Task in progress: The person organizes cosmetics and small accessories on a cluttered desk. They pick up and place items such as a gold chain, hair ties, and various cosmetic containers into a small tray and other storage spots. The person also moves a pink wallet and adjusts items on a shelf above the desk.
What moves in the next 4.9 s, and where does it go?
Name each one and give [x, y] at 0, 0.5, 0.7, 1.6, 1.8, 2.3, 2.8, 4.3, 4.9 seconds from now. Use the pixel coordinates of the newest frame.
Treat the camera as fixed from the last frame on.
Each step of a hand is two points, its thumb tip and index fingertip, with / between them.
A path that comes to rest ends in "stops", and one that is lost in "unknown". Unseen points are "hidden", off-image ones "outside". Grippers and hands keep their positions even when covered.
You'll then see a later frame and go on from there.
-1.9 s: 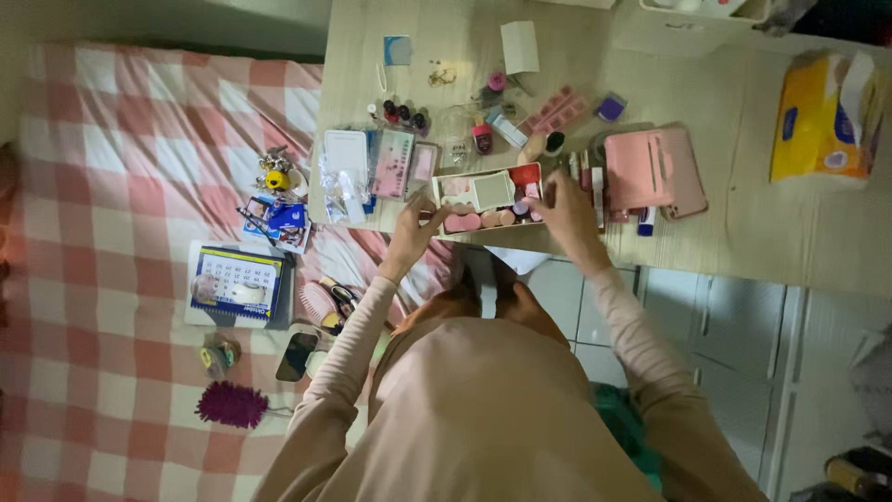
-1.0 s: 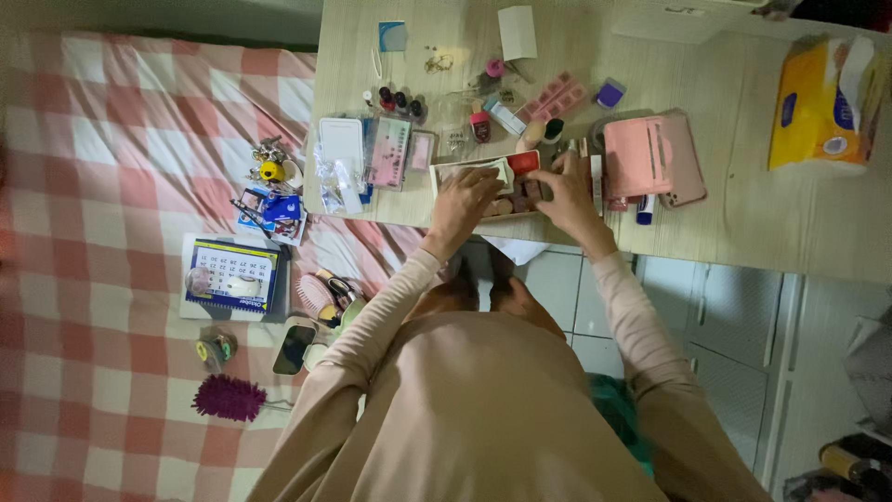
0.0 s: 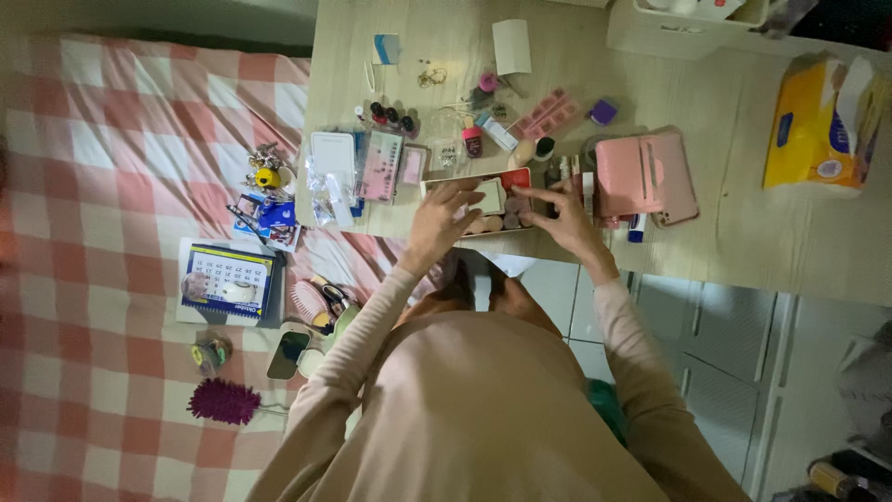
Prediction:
cream drawer tray of makeup puffs: [478, 205] [498, 205] [499, 205] [452, 8] [446, 4] outside outside outside outside
left hand: [477, 212]/[478, 194] [450, 197]/[444, 196] [454, 203]/[444, 202] [421, 55]/[423, 65] [421, 41]/[425, 53] [426, 13]/[429, 25] [428, 5]/[430, 18] outside outside
right hand: [524, 221]/[520, 191] [554, 224]/[554, 215] [557, 220]/[555, 214] outside outside outside outside outside outside

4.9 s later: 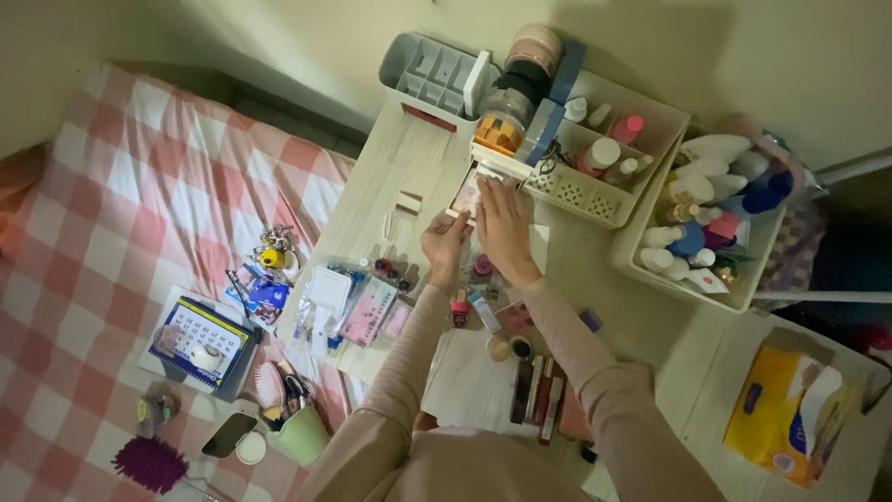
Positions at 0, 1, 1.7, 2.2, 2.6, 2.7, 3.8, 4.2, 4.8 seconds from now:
cream drawer tray of makeup puffs: [481, 188] [508, 166] [521, 177] [531, 185] stops
cream drawer tray with printed paper: hidden hidden [495, 197] [465, 342] [453, 404] [459, 401] [505, 401] [494, 412] [494, 408]
pink compartment case: [516, 317] [516, 317] [516, 317] [516, 317] [516, 317] [516, 317] [565, 328] [558, 327] [564, 323]
left hand: [465, 213]/[461, 223] [495, 175]/[498, 172] [470, 232]/[464, 241] [404, 364]/[410, 356] [402, 401]/[405, 393] [414, 393]/[413, 384] [482, 416]/[482, 367] [469, 426]/[462, 377] [461, 422]/[460, 378]
right hand: [479, 205]/[484, 181] [538, 189]/[527, 181] [533, 255]/[520, 255] [541, 370]/[540, 342] [503, 439]/[505, 431] [508, 439]/[509, 434] [584, 349]/[587, 323] [587, 336]/[588, 322] [581, 335]/[582, 323]

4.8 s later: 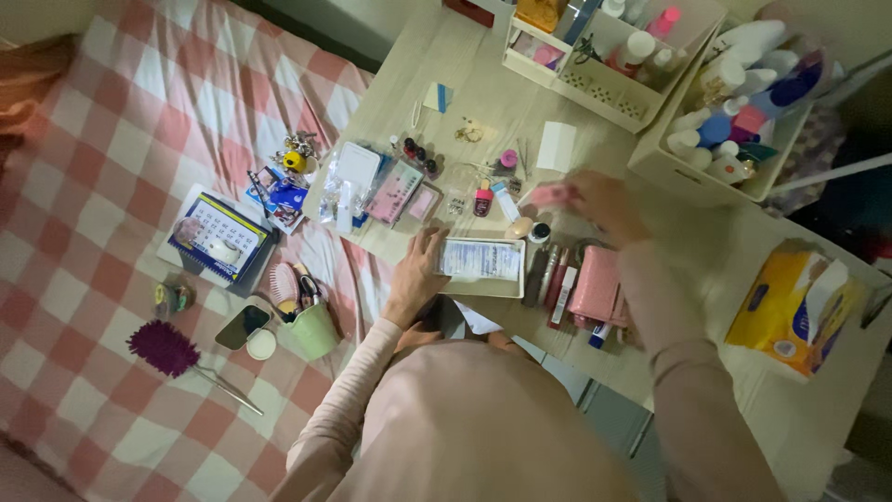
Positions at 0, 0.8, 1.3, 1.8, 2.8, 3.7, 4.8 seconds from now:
cream drawer tray with printed paper: [478, 266] [462, 280] stops
pink compartment case: [553, 195] [440, 288] [439, 294] [443, 296] [448, 296] [448, 296] [468, 300]
small clear bottle with blue cap: [506, 202] [506, 202] [506, 202] [506, 202] [492, 202] [488, 302] [505, 281]
left hand: [445, 277]/[445, 231] [419, 310]/[424, 274] [419, 305]/[426, 280] [421, 308]/[428, 281] [428, 310]/[432, 271] [427, 322]/[443, 267] [433, 308]/[447, 266]
right hand: [569, 201]/[570, 189] [458, 296]/[457, 278] [456, 304]/[454, 283] [460, 295]/[466, 298] [494, 216]/[502, 195] [484, 310]/[490, 293] [497, 294]/[508, 274]

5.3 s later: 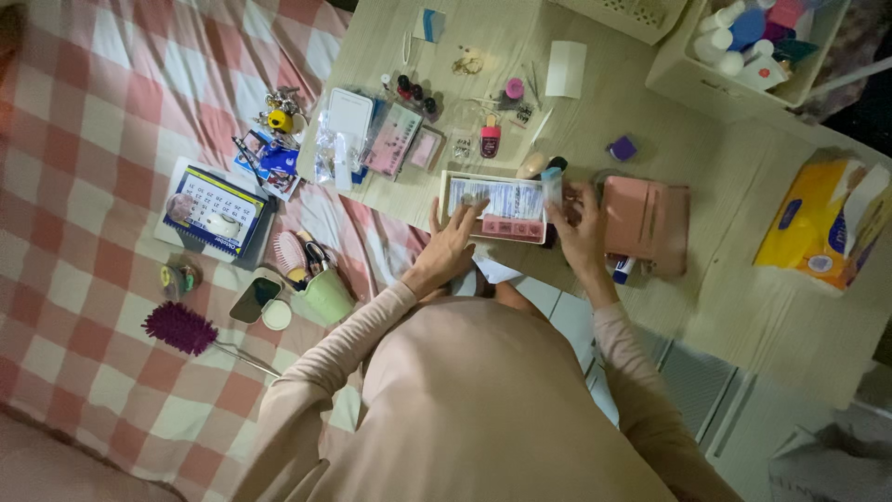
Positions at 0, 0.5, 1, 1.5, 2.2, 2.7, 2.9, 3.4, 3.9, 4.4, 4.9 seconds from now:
cream drawer tray with printed paper: [495, 208] [491, 201] [484, 185] [487, 190] [488, 188] [489, 193] [493, 195] [504, 199] [506, 204] stops
small clear bottle with blue cap: [552, 190] [466, 186] [454, 169] hidden hidden hidden hidden hidden hidden hidden hidden
pink wallet: [636, 218] [636, 218] [636, 218] [636, 218] [618, 198] [618, 202] [672, 224] [709, 278] [721, 282] stops
pink phone case: [676, 230] [676, 230] [676, 230] [676, 230] [676, 230] [676, 230] [676, 230] [676, 230] [685, 222] [712, 199] [696, 203]
left hand: [473, 250]/[482, 198] [454, 211]/[428, 171] [456, 191]/[436, 144] [465, 178]/[460, 155] [461, 174]/[459, 153] [461, 178]/[463, 155] [466, 181]/[467, 153] [461, 188]/[450, 172] [458, 192]/[449, 180] stops
right hand: [547, 205]/[560, 189] [474, 198]/[476, 177] [473, 183]/[470, 175] [475, 130]/[484, 116] [584, 205]/[662, 175] [582, 217]/[669, 182] [623, 242]/[715, 214] [680, 284]/[758, 275] [656, 251]/[684, 240] [675, 210]/[680, 214] [550, 98]/[556, 98]

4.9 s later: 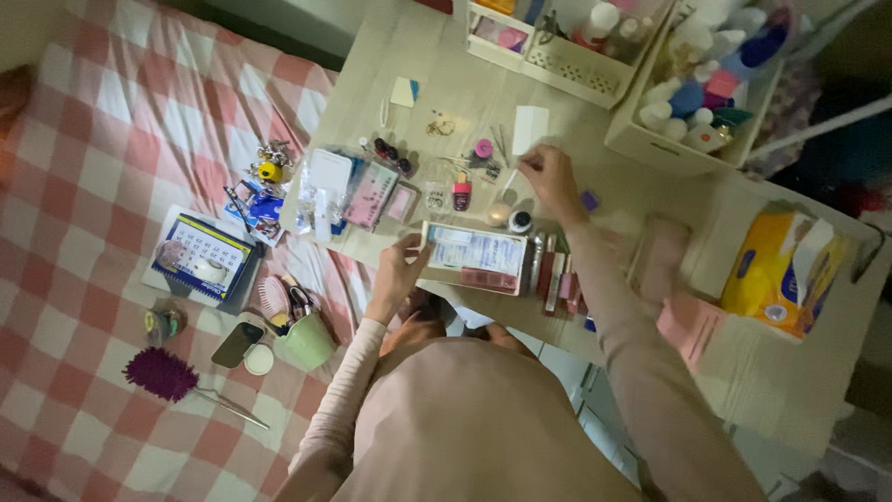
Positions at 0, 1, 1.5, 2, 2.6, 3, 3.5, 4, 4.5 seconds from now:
metal tweezers: [499, 144] [457, 233] hidden hidden hidden hidden hidden hidden hidden
small round magenta container: [484, 148] [484, 148] [484, 148] [510, 137] stops
clear packets of small accessories: [484, 167] [484, 167] [484, 167] [484, 167] [490, 152] [471, 152] [450, 213] [443, 256] [461, 256]
left hand: [429, 248]/[425, 240] [425, 247]/[425, 228] [440, 249]/[437, 238] [423, 205]/[418, 197] [476, 151]/[471, 133] [460, 165]/[459, 155] [436, 233]/[426, 203] [428, 267]/[426, 260] [440, 272]/[431, 244]
right hand: [516, 161]/[522, 161] [471, 259]/[464, 250] [491, 160]/[497, 151] [504, 133]/[511, 123] [498, 159]/[506, 147] [526, 164]/[518, 163] [464, 214]/[461, 217] [443, 275]/[453, 254] [474, 265]/[481, 248]

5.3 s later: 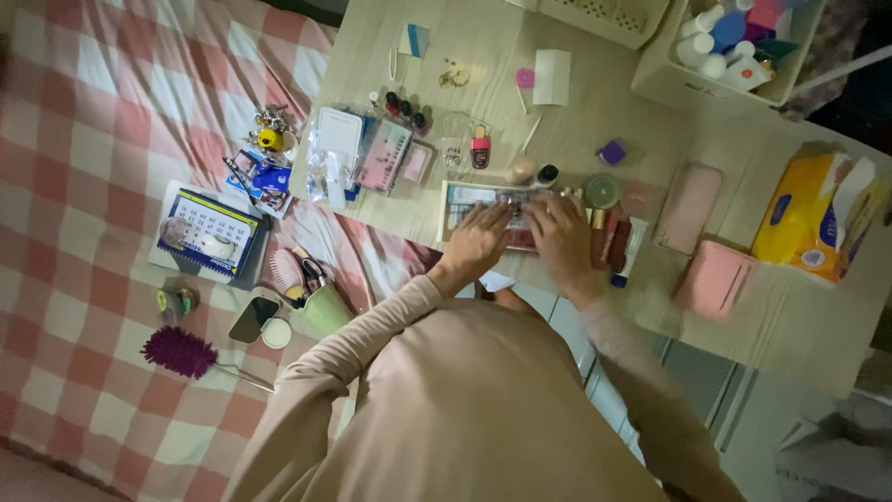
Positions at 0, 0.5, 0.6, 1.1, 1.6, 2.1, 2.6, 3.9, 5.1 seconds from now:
gold chain: [453, 75] [453, 75] [453, 75] [445, 60] [461, 56] [458, 141] [468, 220] hidden hidden
left hand: [509, 236]/[509, 211] [505, 218]/[506, 197] [490, 203]/[489, 181] [433, 175]/[431, 161] [426, 159]/[426, 144] [415, 131]/[455, 127] [455, 226]/[470, 223] [447, 226]/[456, 211] [456, 199]/[458, 188]
right hand: [525, 219]/[528, 210] [531, 145]/[532, 137] [508, 97]/[507, 84] [439, 57]/[455, 46] [459, 62]/[467, 54] [453, 139]/[454, 127] [471, 236]/[469, 227] [500, 207]/[498, 198] [534, 70]/[534, 65]

